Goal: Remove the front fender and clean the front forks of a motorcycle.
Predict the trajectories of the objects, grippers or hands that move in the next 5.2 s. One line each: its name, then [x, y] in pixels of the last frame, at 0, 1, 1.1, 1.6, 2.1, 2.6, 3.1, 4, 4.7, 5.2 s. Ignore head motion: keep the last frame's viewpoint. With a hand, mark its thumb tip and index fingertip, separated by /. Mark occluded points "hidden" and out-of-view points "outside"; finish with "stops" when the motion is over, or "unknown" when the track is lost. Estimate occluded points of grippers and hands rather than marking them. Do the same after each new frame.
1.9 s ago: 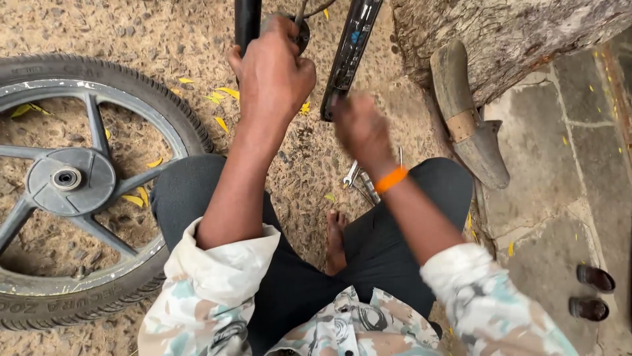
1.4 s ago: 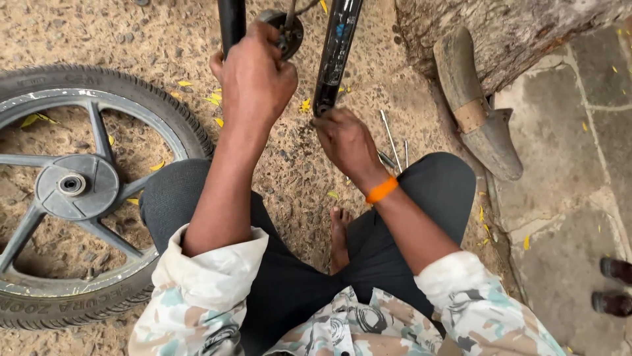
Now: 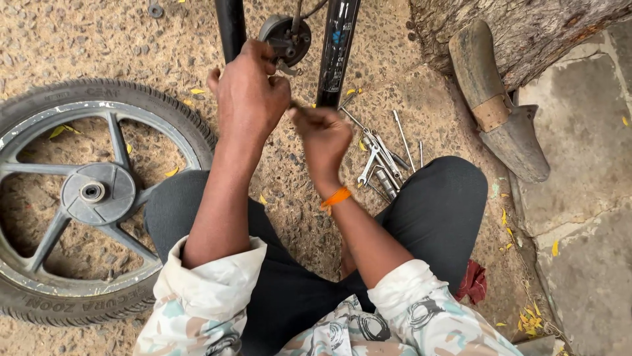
small flat metal piece: [297, 105] [324, 122] [327, 111] [327, 107] [324, 129] [316, 129] [319, 104] hidden hidden hidden
left hand: [271, 83]/[268, 53] [253, 84]/[248, 53] [257, 86]/[252, 56] [255, 87]/[255, 56] [256, 89]/[254, 58] [259, 89]/[257, 61] [261, 86]/[256, 58] [299, 90]/[273, 52] [313, 89]/[291, 46] [233, 70]/[214, 60]
right hand: [294, 113]/[299, 112] [330, 128]/[328, 120] [336, 117]/[334, 109] [339, 114]/[337, 109] [328, 133]/[329, 127] [324, 129]/[324, 128] [327, 109]/[329, 105] [135, 159]/[122, 141] [327, 188]/[320, 168] [473, 177]/[475, 166]

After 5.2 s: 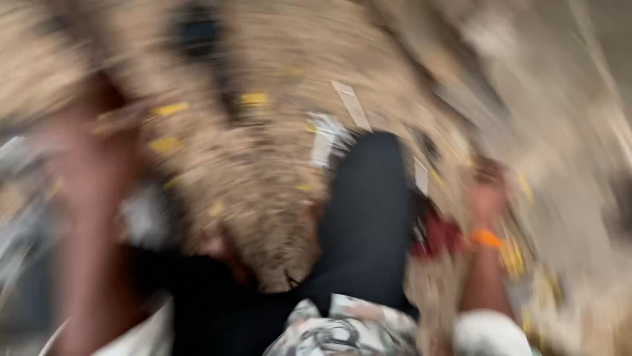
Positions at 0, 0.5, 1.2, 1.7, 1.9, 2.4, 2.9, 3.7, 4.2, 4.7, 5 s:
dark brown rag: hidden [403, 194] [430, 98] [191, 131] [205, 173] [168, 155] [186, 146] [171, 151] [170, 147] [175, 143] [175, 145]
left hand: [158, 135]/[136, 129] [169, 109]/[153, 106] [203, 145]/[180, 135] [175, 124]/[190, 119] [162, 120]/[180, 148] [179, 130]/[168, 149] [191, 115]/[175, 146] [168, 115]/[160, 140] [165, 106]/[157, 134] [169, 104]/[159, 128] [168, 103]/[159, 128]
right hand: [461, 176]/[461, 163] [399, 209]/[415, 212] [467, 83]/[474, 74] [198, 222]/[197, 193] [246, 178]/[244, 172] [194, 58]/[204, 17] outside outside outside outside outside

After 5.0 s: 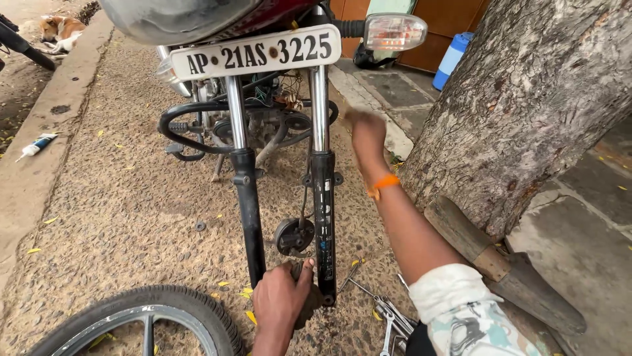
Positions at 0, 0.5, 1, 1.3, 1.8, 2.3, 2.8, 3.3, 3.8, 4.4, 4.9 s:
dark brown rag: [307, 293] [308, 294] [307, 296] [310, 294] [311, 293] [306, 293] [296, 279] [313, 279] [379, 203] [321, 121] [315, 137]
left hand: [311, 263]/[296, 279] [313, 263]/[295, 285] [312, 266]/[293, 284] [316, 265]/[296, 284] [317, 263]/[299, 278] [308, 263]/[295, 278] [273, 257]/[288, 263] [314, 294]/[311, 285] [322, 273]/[313, 273] [296, 258]/[291, 262] [297, 263]/[292, 267]
right hand: [344, 122]/[345, 121] [321, 66]/[319, 64] [358, 112]/[366, 98] [304, 121]/[328, 115] [282, 130]/[313, 79] [376, 174]/[382, 154] [374, 256]/[377, 224] [337, 283]/[337, 279] [388, 200]/[369, 190] [317, 65]/[313, 52] [309, 126]/[318, 119]

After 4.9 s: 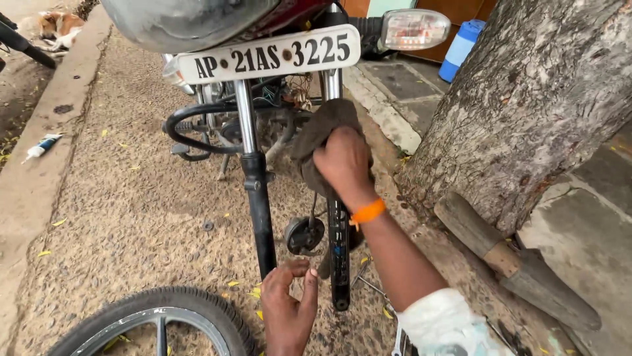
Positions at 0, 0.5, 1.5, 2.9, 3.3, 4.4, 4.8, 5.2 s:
dark brown rag: [326, 143] [318, 135] [346, 190] [327, 168] [335, 180] [337, 185] [317, 214] [333, 259]
black fork leg with stickers: [339, 232] [339, 232] [339, 232] [338, 236] [340, 230] [341, 241] [341, 231] [337, 218]
left hand: [311, 272]/[305, 275] [310, 270]/[303, 267] [319, 273]/[314, 259] [347, 268]/[327, 255] [351, 271]/[330, 272] [350, 274]/[324, 265] [346, 269]/[334, 264] [340, 293]/[330, 265]
right hand: [320, 133]/[329, 125] [325, 63]/[308, 59] [358, 182]/[340, 177] [325, 159]/[326, 163] [332, 163]/[334, 162] [314, 168]/[314, 165] [334, 161]/[328, 159] [326, 242]/[328, 233]

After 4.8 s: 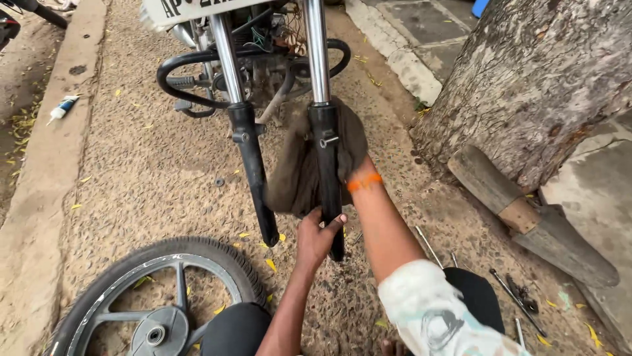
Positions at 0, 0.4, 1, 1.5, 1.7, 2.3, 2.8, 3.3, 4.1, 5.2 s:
dark brown rag: [311, 163] [333, 209] [334, 244] [329, 230] [333, 271] [347, 234] [323, 264] [333, 297] [326, 275] [330, 264]
black fork leg with stickers: [330, 180] [328, 167] [324, 165] [323, 168] [323, 175] [336, 172] [326, 167] stops
left hand: [342, 219]/[332, 214] [338, 241]/[329, 214] [294, 248]/[278, 244] [287, 242]/[278, 242] [286, 242]/[280, 240] [293, 246]/[279, 243] [289, 253]/[282, 250] [300, 256]/[288, 253] [313, 225]/[315, 224] [320, 250]/[319, 243]
right hand: [327, 105]/[322, 102] [326, 192]/[329, 183] [331, 180]/[328, 173] [329, 276]/[329, 270] [328, 302]/[333, 299] [332, 247]/[334, 240] [331, 227]/[325, 219] [341, 270]/[333, 267] [355, 323]/[344, 294] [361, 308]/[357, 287]

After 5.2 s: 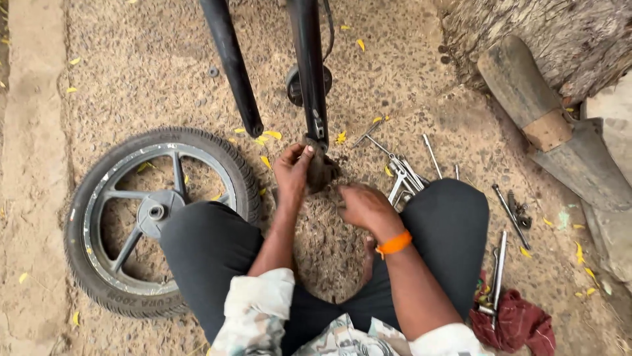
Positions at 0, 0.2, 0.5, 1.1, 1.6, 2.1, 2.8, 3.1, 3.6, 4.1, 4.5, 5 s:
dark brown rag: [318, 170] [319, 194] [307, 184] [276, 59] [301, 99] [305, 177] [311, 81] [314, 98] [317, 155] [318, 67] [309, 28] [306, 81]
left hand: [308, 155]/[309, 149] [313, 180]/[315, 178] [307, 142]/[299, 133] [270, 85]/[265, 77] [255, 84]/[249, 81] [310, 115]/[289, 97] outside [296, 19]/[300, 17] [290, 123]/[279, 133] [295, 134]/[296, 89] [283, 108]/[274, 80] [271, 78]/[267, 62]
right hand: [343, 213]/[343, 194] [337, 207]/[340, 186] [312, 187]/[319, 177] [278, 8]/outside [310, 6]/outside [329, 140]/[326, 127] [345, 24]/[346, 17] [338, 31]/[340, 25] [358, 132]/[360, 127] outside [283, 63]/[292, 17] [288, 65]/[305, 37]

